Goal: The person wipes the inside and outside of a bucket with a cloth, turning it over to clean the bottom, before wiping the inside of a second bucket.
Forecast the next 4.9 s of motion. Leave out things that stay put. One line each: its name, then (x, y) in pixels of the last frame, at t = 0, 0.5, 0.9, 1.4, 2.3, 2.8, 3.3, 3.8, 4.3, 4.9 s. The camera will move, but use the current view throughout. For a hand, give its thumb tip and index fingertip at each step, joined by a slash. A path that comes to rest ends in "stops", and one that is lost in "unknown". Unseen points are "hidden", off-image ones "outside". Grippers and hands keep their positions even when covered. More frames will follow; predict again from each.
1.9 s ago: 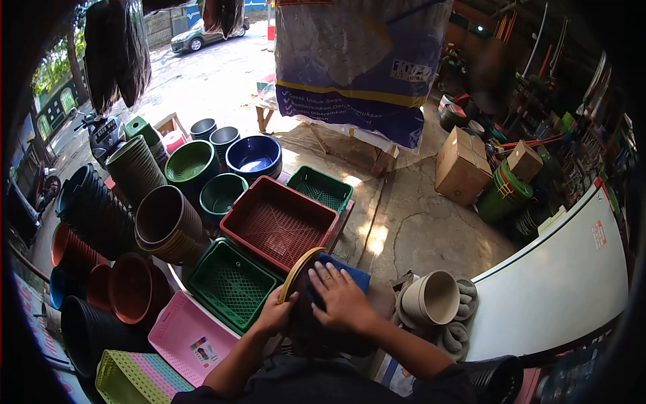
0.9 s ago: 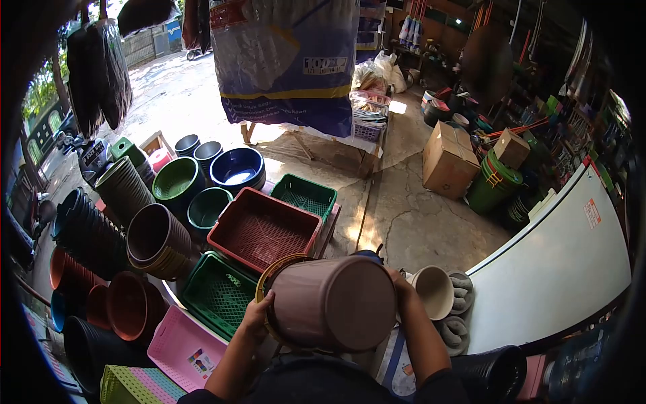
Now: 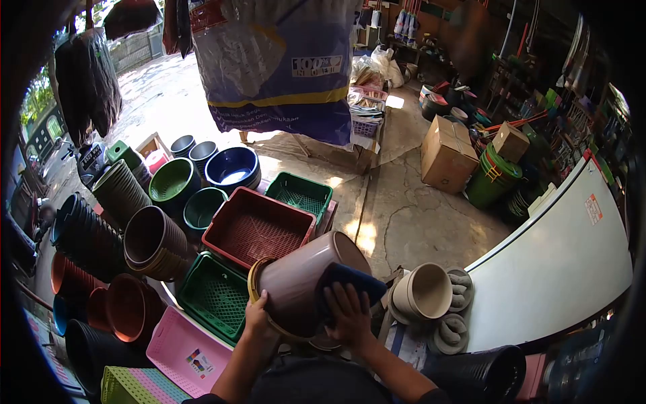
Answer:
brown bucket with yellow handle: (308, 285) (319, 300) (299, 289) (303, 309) (269, 327) (178, 279) (115, 215) (133, 224) (147, 233) (153, 237)
blue cloth: (350, 286) (384, 272) (369, 313) (396, 296) (330, 309) (225, 272) (133, 200) (153, 209) (165, 217) (170, 220)
left hand: (264, 290)/(268, 285) (273, 298)/(281, 295) (255, 294)/(259, 289) (300, 332)/(297, 319) (243, 377)/(224, 367) (149, 331)/(146, 326) (87, 252)/(88, 253) (107, 248)/(106, 250) (127, 255)/(125, 259) (135, 259)/(130, 265)
right hand: (325, 320)/(325, 291) (372, 287)/(384, 260) (378, 331)/(370, 323) (409, 289)/(401, 288) (317, 312)/(315, 304) (206, 271)/(214, 253) (122, 200)/(128, 197) (143, 207)/(149, 206) (156, 218)/(161, 214) (161, 222)/(166, 217)

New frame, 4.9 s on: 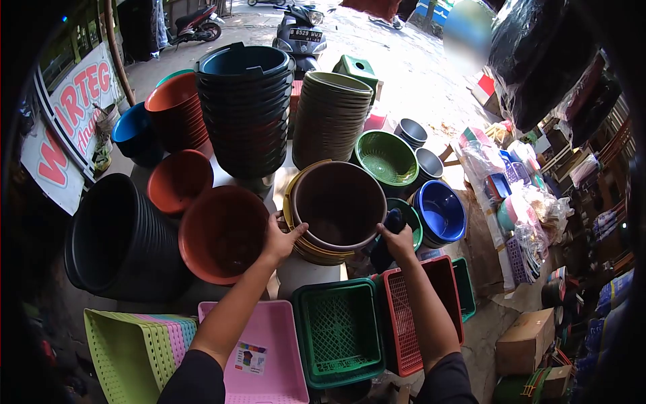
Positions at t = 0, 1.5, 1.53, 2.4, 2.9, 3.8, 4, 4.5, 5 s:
brown bucket with yellow handle: (337, 208) (330, 195) stops
brown bucket with yellow handle: (345, 386) (345, 386) (345, 386) (345, 383) (344, 384) (361, 399) outside outside outside
blue cloth: (389, 234) outside outside (346, 402) (347, 401) outside outside hidden hidden
left hand: (305, 225)/(286, 214) outside outside (335, 375)/(335, 364) (336, 376)/(334, 369) (357, 391)/(359, 385) outside/(378, 398) outside outside
right hand: (378, 226)/(385, 223) outside outside (351, 402)/(350, 403) (354, 402)/(356, 403) outside outside outside outside

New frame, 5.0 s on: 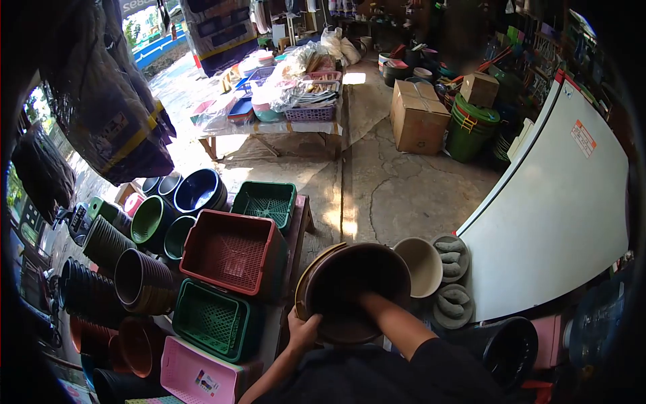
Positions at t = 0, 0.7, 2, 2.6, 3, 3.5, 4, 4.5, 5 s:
brown bucket with yellow handle: (353, 292) (328, 279) (320, 275) (317, 269) (328, 282) (317, 274) (321, 281) (320, 280) (301, 277)
blue cloth: hidden hidden hidden hidden (305, 282) (297, 302) (342, 245) (283, 305) (354, 287)
left hand: (318, 313)/(314, 304) (292, 298)/(288, 289) (285, 295)/(282, 287) (283, 288)/(281, 277) (295, 292)/(293, 287) (273, 277)/(278, 288) (278, 282)/(281, 294) (257, 277)/(277, 284) (248, 276)/(262, 277)
right hand: (345, 313)/(346, 309) (322, 296)/(324, 292) (317, 293)/(317, 292) (324, 293)/(330, 292) (310, 266)/(301, 264) (297, 309)/(297, 302) (348, 274)/(342, 240) (300, 331)/(275, 307) (362, 301)/(352, 276)

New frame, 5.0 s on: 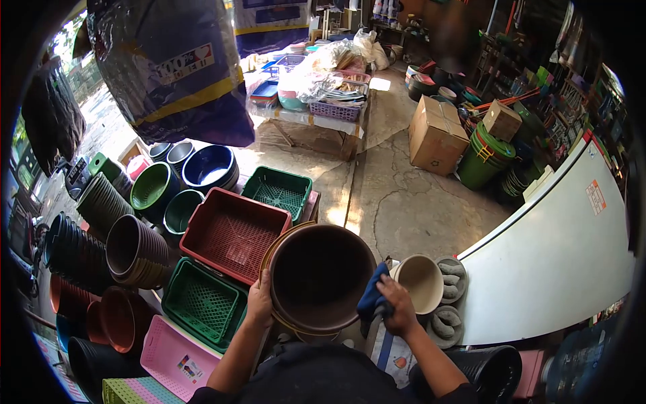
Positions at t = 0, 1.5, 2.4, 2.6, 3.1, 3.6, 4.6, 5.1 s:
brown bucket with yellow handle: (320, 279) (359, 283) (360, 297) (349, 268) (330, 245) (341, 290) (344, 270) (347, 289)
blue cloth: (373, 297) (334, 284) (342, 260) (322, 274) (359, 287) (392, 250) (379, 279) (385, 233)
left hand: (267, 272)/(280, 273) (304, 290)/(317, 288) (313, 285)/(321, 286) (288, 262)/(311, 263) (274, 267)/(298, 262) (277, 274)/(296, 276) (292, 273)/(311, 280) (290, 275)/(303, 274)
right hand: (378, 312)/(374, 287) (331, 328)/(318, 298) (328, 288)/(334, 250) (310, 315)/(306, 275) (338, 310)/(356, 283) (381, 259)/(369, 258) (346, 301)/(371, 273) (395, 235)/(387, 241)

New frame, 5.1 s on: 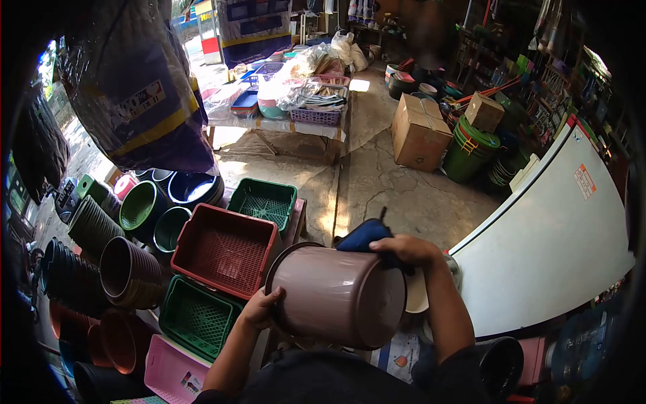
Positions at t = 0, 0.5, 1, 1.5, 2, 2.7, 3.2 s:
brown bucket with yellow handle: (336, 296) (313, 275) (318, 288) (311, 295) (303, 307) (252, 342) (132, 313)
blue cloth: (367, 239) (339, 282) (346, 262) (394, 298) (351, 299) (299, 314) (165, 276)
left hand: (279, 287)/(291, 285) (259, 286)/(278, 284) (268, 300)/(282, 293) (259, 311)/(271, 302) (327, 341)/(323, 332) (239, 384)/(246, 370) (132, 355)/(136, 347)
right hand: (378, 241)/(371, 246) (336, 319)/(330, 284) (345, 288)/(346, 249) (410, 302)/(401, 294) (337, 304)/(342, 291) (288, 327)/(285, 307) (156, 289)/(153, 267)

